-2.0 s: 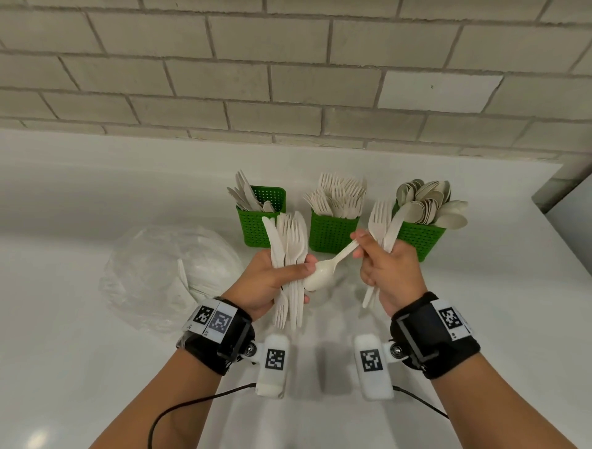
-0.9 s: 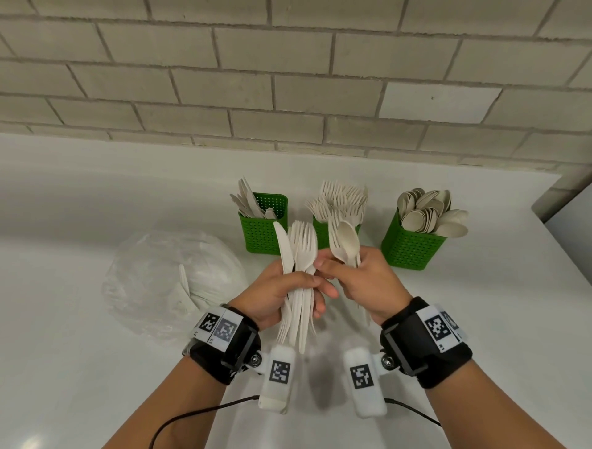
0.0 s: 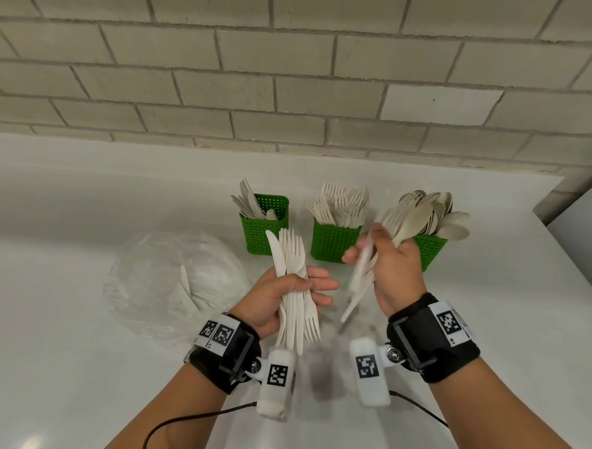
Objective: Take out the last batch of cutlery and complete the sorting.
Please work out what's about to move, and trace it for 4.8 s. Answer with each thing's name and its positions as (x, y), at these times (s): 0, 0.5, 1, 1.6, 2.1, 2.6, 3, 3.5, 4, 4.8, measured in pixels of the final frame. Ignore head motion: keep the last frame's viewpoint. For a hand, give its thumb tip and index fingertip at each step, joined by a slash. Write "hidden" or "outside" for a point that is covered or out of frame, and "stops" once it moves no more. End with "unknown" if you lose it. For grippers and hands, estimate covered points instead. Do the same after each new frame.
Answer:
bunch of white plastic cutlery: (294, 282) (302, 285) (291, 279) (280, 271) (294, 271) (301, 270) (296, 273) (291, 270) (299, 272) (276, 265)
bunch of white plastic forks, spoons and knives: (384, 252) (348, 264) (378, 254) (334, 275) (358, 248) (350, 251) (372, 252) (369, 249) (361, 245) (363, 240)
left hand: (310, 284)/(324, 274) (321, 298)/(339, 287) (315, 279)/(321, 279) (306, 274)/(305, 278) (322, 273)/(330, 270) (328, 273)/(331, 265) (329, 271)/(323, 283) (317, 263)/(321, 272) (322, 272)/(328, 280) (303, 264)/(307, 272)
right hand: (373, 224)/(364, 229) (310, 274)/(322, 284) (345, 238)/(350, 243) (320, 300)/(341, 283) (323, 244)/(329, 260) (314, 263)/(324, 268) (339, 231)/(346, 235) (337, 237)/(339, 240) (321, 245)/(331, 246) (332, 275)/(340, 242)

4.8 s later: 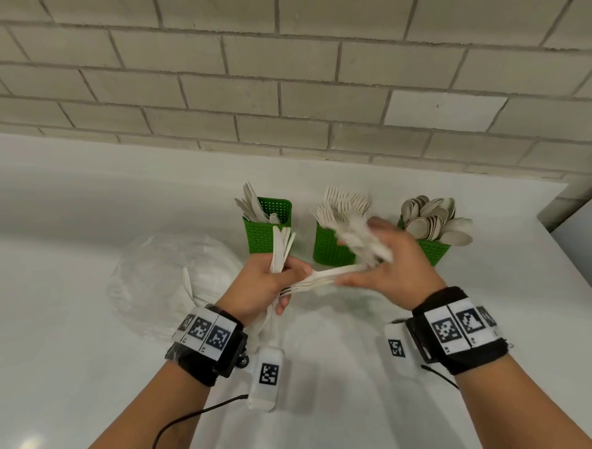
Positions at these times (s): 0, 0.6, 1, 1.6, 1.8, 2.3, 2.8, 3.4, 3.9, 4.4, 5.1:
bunch of white plastic cutlery: (278, 268) (286, 256) (295, 251) (300, 248) (303, 250) (299, 253) (311, 267) (309, 267) (297, 261) (290, 252) (321, 268)
bunch of white plastic forks, spoons and knives: (365, 245) (343, 270) (350, 259) (352, 255) (351, 254) (349, 257) (354, 249) (351, 248) (369, 246) (334, 261) (352, 254)
left hand: (306, 268)/(309, 276) (318, 245)/(313, 248) (325, 240)/(321, 245) (328, 234)/(322, 241) (327, 233)/(326, 241) (321, 228)/(329, 238) (322, 227)/(341, 261) (322, 232)/(333, 234) (295, 221)/(301, 242) (284, 211)/(300, 236) (295, 261)/(325, 242)
right hand: (334, 280)/(343, 246) (311, 276)/(315, 251) (321, 261)/(324, 243) (327, 256)/(331, 239) (324, 258)/(329, 238) (322, 264)/(323, 245) (318, 253)/(325, 250) (318, 253)/(322, 239) (333, 242)/(343, 236) (296, 289)/(301, 254) (316, 275)/(316, 257)

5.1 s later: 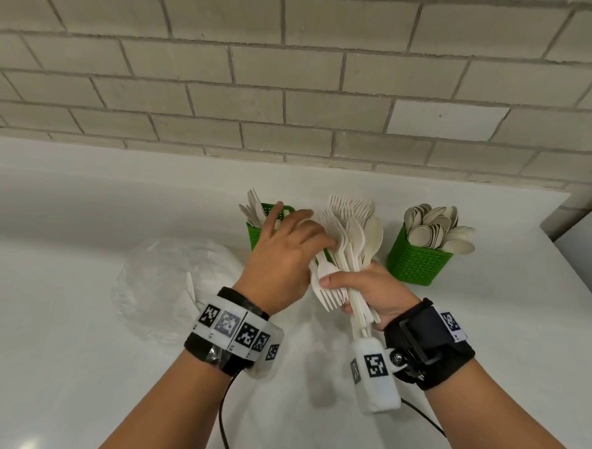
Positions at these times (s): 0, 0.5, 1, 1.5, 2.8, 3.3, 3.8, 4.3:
bunch of white plastic cutlery: (324, 275) (308, 245) (334, 287) (333, 279) (328, 269) (341, 262) (346, 275) (318, 251)
left hand: (298, 267)/(328, 249) (348, 265)/(339, 251) (347, 305)/(342, 283) (353, 292)/(347, 269) (341, 289)/(346, 274) (357, 294)/(363, 265) (367, 278)/(373, 281) (342, 261)/(337, 266)
right hand: (319, 282)/(319, 263) (325, 269)/(333, 251) (317, 296)/(321, 289) (325, 295)/(315, 280) (318, 310)/(323, 293) (327, 257)/(334, 253) (356, 252)/(359, 262) (367, 212)/(357, 223)

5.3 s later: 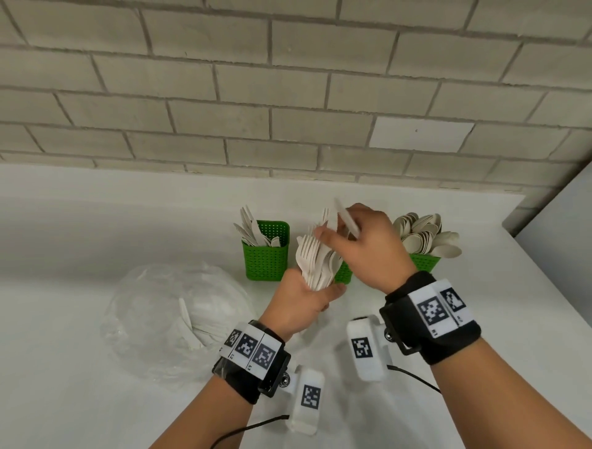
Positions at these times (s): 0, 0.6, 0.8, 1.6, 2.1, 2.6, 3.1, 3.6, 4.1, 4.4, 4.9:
bunch of white plastic cutlery: (316, 266) (313, 265) (315, 261) (309, 243) (291, 224) (304, 215) (314, 213) (311, 216) (311, 220) (278, 178) (244, 205)
few white plastic knives: (348, 220) (335, 228) (360, 204) (380, 218) (349, 231) (336, 237) (346, 244) (337, 252) (328, 265) (312, 217) (285, 223)
left hand: (340, 285)/(330, 287) (320, 273)/(311, 261) (320, 272)/(312, 260) (334, 255)/(329, 259) (318, 227)/(317, 228) (337, 218)/(326, 232) (344, 225)/(345, 218) (335, 229)/(332, 228) (337, 238)/(328, 245) (308, 192)/(300, 200) (276, 210)/(276, 214)
right hand: (320, 225)/(336, 237) (313, 245)/(312, 241) (326, 216)/(328, 216) (352, 203)/(348, 201) (344, 219)/(336, 238) (325, 233)/(320, 224) (327, 252)/(320, 261) (327, 263)/(352, 272) (314, 263)/(309, 267) (299, 219)/(310, 231) (279, 228)/(282, 226)

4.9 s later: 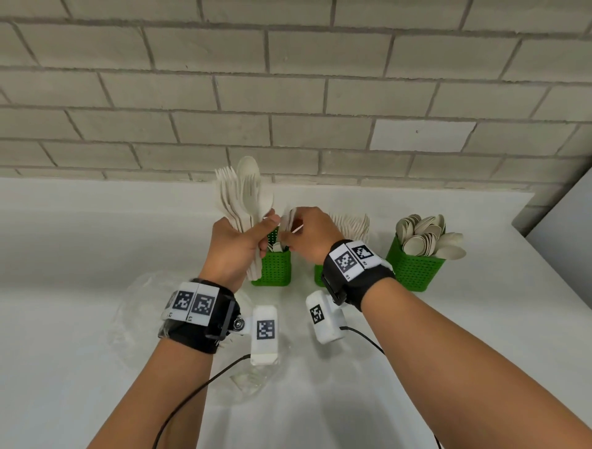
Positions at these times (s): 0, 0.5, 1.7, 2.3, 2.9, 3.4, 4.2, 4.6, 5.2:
bunch of white plastic cutlery: (244, 211) (279, 223) (355, 238) (346, 226) (302, 220) (328, 228) (323, 218) (322, 222) (279, 223)
few white plastic forks: hidden hidden (399, 213) (380, 220) (417, 200) (379, 227) (358, 233) (361, 232) (374, 198)
left hand: (276, 216)/(276, 219) (306, 222)/(302, 232) (383, 241)/(386, 244) (349, 242)/(336, 229) (328, 230)/(320, 243) (361, 235)/(363, 246) (354, 229)/(348, 233) (358, 229)/(349, 234) (312, 225)/(300, 231)
right hand: (280, 233)/(283, 231) (312, 191)/(303, 214) (415, 189)/(399, 191) (351, 227)/(365, 224) (404, 178)/(406, 184) (390, 200)/(382, 208) (366, 219)/(365, 213) (372, 217)/(367, 218) (380, 194)/(381, 189)

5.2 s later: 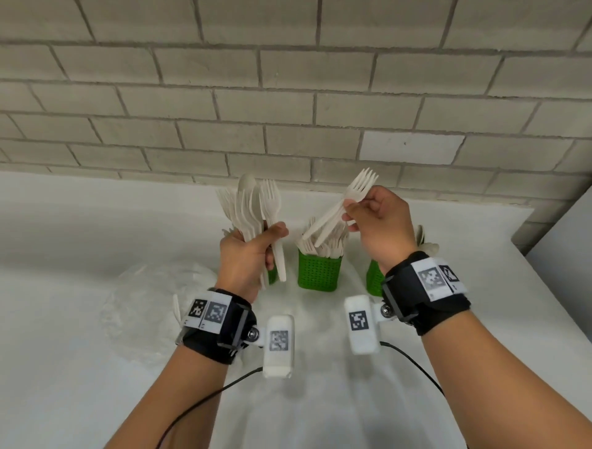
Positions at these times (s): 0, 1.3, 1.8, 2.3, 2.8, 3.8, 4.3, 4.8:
bunch of white plastic cutlery: (254, 225) (264, 223) (265, 222) (271, 226) (262, 224) (273, 226) (284, 231) (278, 231)
white plastic fork: (275, 227) (286, 227) (287, 227) (300, 230) (337, 195) hidden hidden hidden
white plastic fork: hidden hidden hidden hidden (283, 229) (292, 233) (305, 238) hidden
left hand: (283, 228)/(276, 233) (290, 226)/(287, 230) (293, 227)/(290, 230) (297, 230)/(298, 236) (283, 232)/(287, 232) (294, 234)/(296, 235) (308, 242)/(310, 242) (303, 240)/(304, 242)
right hand: (348, 202)/(348, 197) (325, 217)/(317, 190) (322, 224)/(309, 213) (300, 210)/(306, 214) (343, 185)/(346, 151) (303, 251)/(311, 213) (312, 209)/(315, 205) (344, 208)/(332, 191)

